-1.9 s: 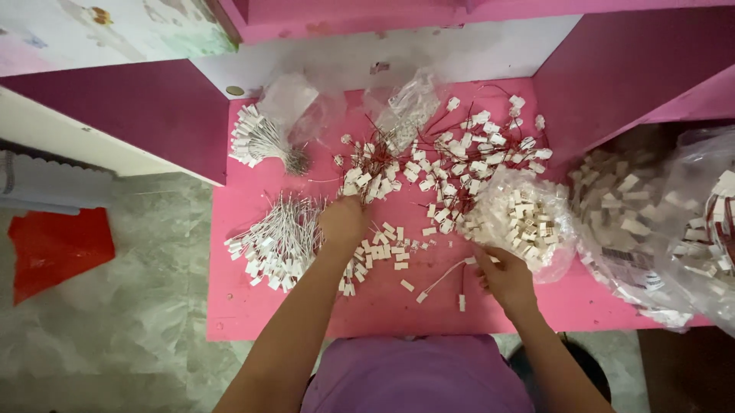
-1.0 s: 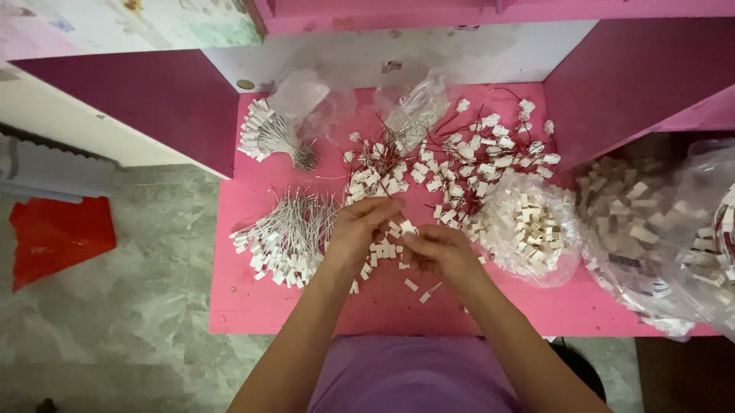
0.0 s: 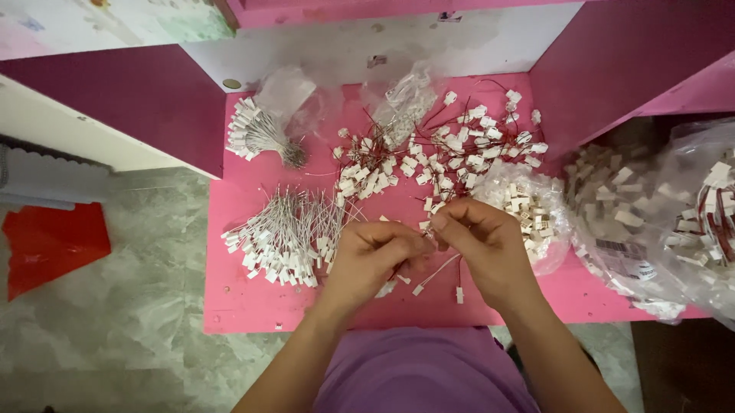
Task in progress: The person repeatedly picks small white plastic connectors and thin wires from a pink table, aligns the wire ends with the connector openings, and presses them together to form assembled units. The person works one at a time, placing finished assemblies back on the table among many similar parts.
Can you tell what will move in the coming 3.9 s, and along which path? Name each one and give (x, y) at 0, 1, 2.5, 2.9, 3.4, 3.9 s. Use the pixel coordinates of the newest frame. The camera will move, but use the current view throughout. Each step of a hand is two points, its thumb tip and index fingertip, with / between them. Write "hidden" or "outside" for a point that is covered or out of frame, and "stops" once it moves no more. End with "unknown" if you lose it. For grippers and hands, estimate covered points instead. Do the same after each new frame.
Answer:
red wire pair with white plug: (402, 262) (339, 282) (378, 251) (383, 255) (389, 255) (393, 249)
small white connector housing: hidden hidden (410, 213) (418, 213) (417, 212) (425, 213)
left hand: (417, 243)/(426, 247) (346, 244)/(357, 256) (382, 243)/(388, 250) (388, 240)/(393, 250) (397, 233)/(402, 244) (409, 231)/(413, 240)
right hand: (442, 222)/(436, 224) (395, 226)/(403, 222) (422, 211)/(408, 202) (430, 212)/(414, 203) (423, 217)/(412, 203) (431, 217)/(424, 200)

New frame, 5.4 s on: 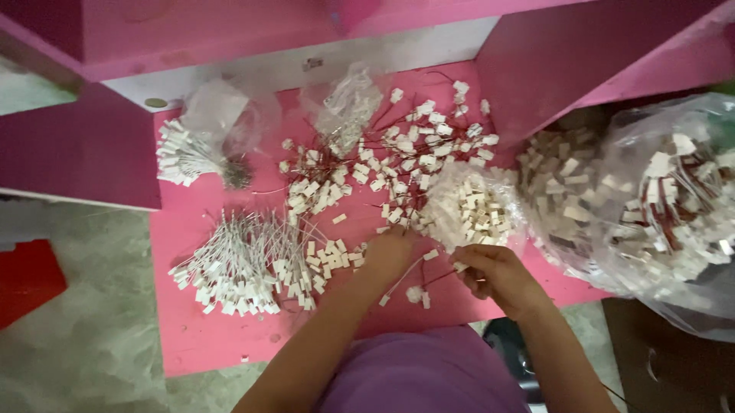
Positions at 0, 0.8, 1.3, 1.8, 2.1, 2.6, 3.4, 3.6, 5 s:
red wire pair with white plug: (434, 281) (395, 253) (380, 260) (388, 259) (383, 281) (344, 294) (345, 309) (354, 328) (345, 287)
small white connector housing: (461, 265) (415, 238) (399, 244) (412, 243) (399, 257) (353, 267) (355, 277) (362, 302) (372, 256)
white wire pair with white plug: hidden hidden hidden hidden hidden (311, 246) (309, 235) (314, 252) (309, 327)
left hand: (415, 247)/(408, 241) (403, 249)/(403, 232) (390, 255)/(389, 237) (308, 249)/(311, 243) (319, 242)/(323, 239) (306, 248)/(304, 230) (324, 248)/(333, 249) (296, 225)/(310, 224) (340, 283)/(349, 303)
right hand: (462, 254)/(454, 261) (428, 227)/(423, 232) (408, 232)/(406, 237) (416, 229)/(411, 235) (392, 239)/(393, 243) (340, 254)/(341, 257) (342, 262)/(337, 260) (343, 282)/(339, 278) (376, 225)/(368, 243)

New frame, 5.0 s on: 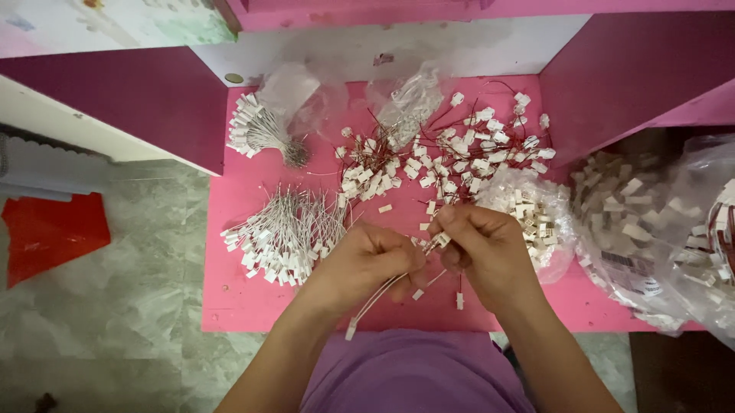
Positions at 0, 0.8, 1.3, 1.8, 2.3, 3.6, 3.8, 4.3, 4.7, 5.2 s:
small white connector housing: (441, 240) (428, 247) (428, 248) (424, 252) (427, 251) (435, 241) (432, 243) (437, 246) (479, 270) (461, 266)
white wire pair with white plug: (379, 295) (368, 298) (364, 295) (369, 299) hidden hidden hidden (397, 299) (461, 277) (441, 278)
left hand: (413, 259)/(420, 278) (422, 252)/(424, 273) (421, 252)/(426, 271) (414, 252)/(411, 272) (419, 252)/(415, 246) (425, 249)/(423, 235) (420, 249)/(420, 235) (426, 247)/(429, 238) (418, 241)/(419, 231) (440, 252)/(443, 236)
right hand: (450, 211)/(437, 228) (427, 226)/(419, 234) (431, 226)/(423, 241) (429, 228)/(423, 247) (428, 228)/(421, 247) (447, 227)/(432, 236) (445, 229)/(430, 237) (443, 235)/(431, 242) (483, 258)/(478, 270) (466, 253)/(462, 268)

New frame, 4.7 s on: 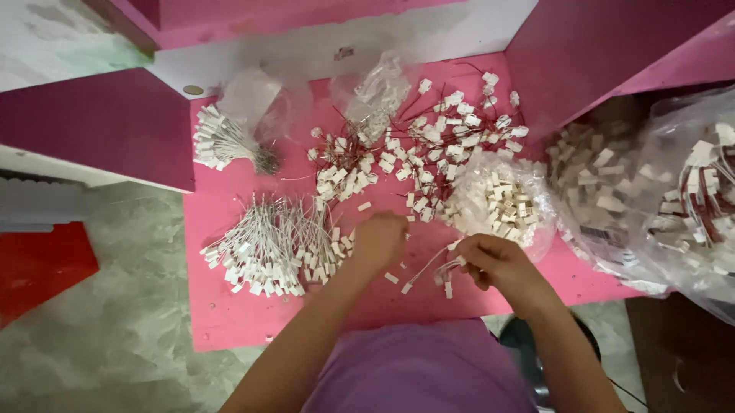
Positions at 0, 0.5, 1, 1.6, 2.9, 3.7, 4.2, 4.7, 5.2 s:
red wire pair with white plug: hidden hidden hidden hidden (434, 279) (419, 284) stops
small white connector housing: (461, 260) (446, 258) (438, 236) (432, 238) (451, 253) (454, 247) stops
white wire pair with white plug: (444, 270) (449, 267) (416, 250) hidden (425, 279) (409, 284) stops
red wire pair with white plug: hidden hidden hidden hidden hidden hidden hidden (357, 196) (381, 223)
left hand: (402, 236)/(403, 226) (423, 246)/(424, 230) (426, 240)/(430, 224) (430, 251)/(423, 239) (391, 287)/(393, 273) (344, 216)/(340, 212) (331, 185)/(328, 179) (355, 203)/(353, 200) (349, 208)/(360, 213)
right hand: (464, 248)/(461, 260) (448, 245)/(446, 259) (450, 228)/(442, 227) (446, 233)/(447, 234) (458, 252)/(462, 247) (433, 262)/(424, 261) (426, 253)/(416, 257) (388, 228)/(378, 238) (396, 228)/(406, 246)

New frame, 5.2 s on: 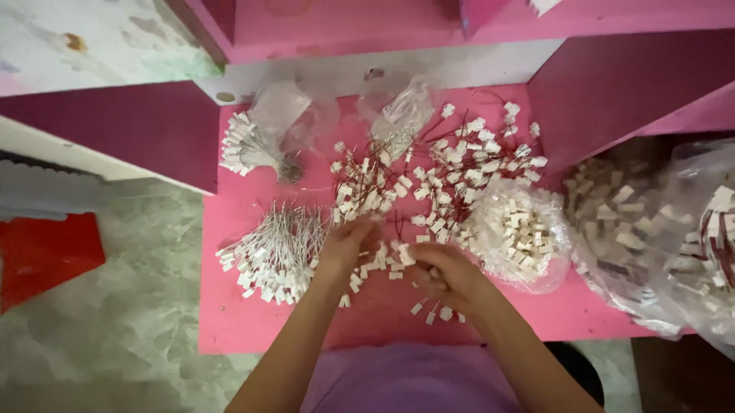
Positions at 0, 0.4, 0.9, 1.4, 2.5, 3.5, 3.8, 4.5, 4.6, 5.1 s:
red wire pair with white plug: (401, 239) (397, 240) (407, 267) (400, 285) (393, 295) (400, 302) (396, 302) (391, 292) (393, 292) (408, 273)
small white connector housing: hidden hidden hidden hidden (432, 254) (447, 247) (447, 249) (443, 248) stops
left hand: (368, 222)/(378, 227) (383, 231)/(388, 228) (418, 252)/(423, 245) (419, 255)/(425, 257) (415, 264)/(419, 270) (426, 278)/(425, 282) (424, 272)/(423, 279) (417, 266)/(418, 276) (418, 267)/(419, 275) (424, 260)/(426, 265)
right hand: (415, 246)/(424, 263) (401, 264)/(398, 273) (439, 229)/(430, 232) (442, 236)/(437, 235) (451, 254)/(445, 246) (464, 242)/(459, 231) (464, 241)/(456, 229) (447, 247)/(439, 235) (446, 248)/(437, 237) (448, 242)/(438, 232)

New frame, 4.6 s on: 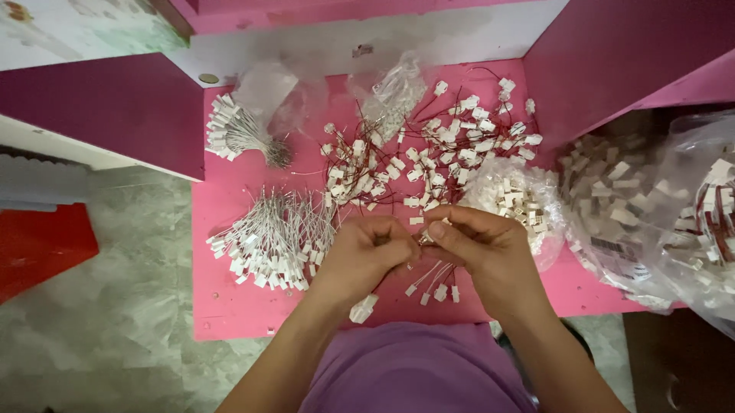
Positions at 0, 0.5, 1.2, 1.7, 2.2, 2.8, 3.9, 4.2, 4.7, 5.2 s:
red wire pair with white plug: (385, 276) (399, 256) (449, 250) (425, 276) (414, 236) (418, 249) (340, 297) (371, 323) (408, 325) (403, 320)
small white connector housing: (434, 231) (432, 225) (478, 240) (447, 263) (439, 243) (439, 238) (353, 272) (372, 282) (396, 289) (395, 286)
white wire pair with white plug: hidden hidden hidden hidden hidden hidden (322, 240) (334, 253) (351, 247) (348, 242)
left hand: (410, 250)/(411, 258) (415, 243)/(418, 248) (406, 246)/(409, 241) (418, 253)/(418, 243) (428, 242)/(431, 230) (431, 249)/(434, 230) (333, 259)/(339, 264) (318, 240)/(333, 243) (309, 230)/(319, 222) (332, 238)/(353, 227)
right hand: (438, 230)/(429, 219) (441, 224)/(430, 214) (483, 226)/(476, 228) (449, 254)/(446, 261) (448, 238)/(438, 237) (450, 232)/(444, 231) (345, 260)/(350, 272) (353, 266)/(353, 280) (375, 277)/(370, 289) (372, 273)/(375, 281)

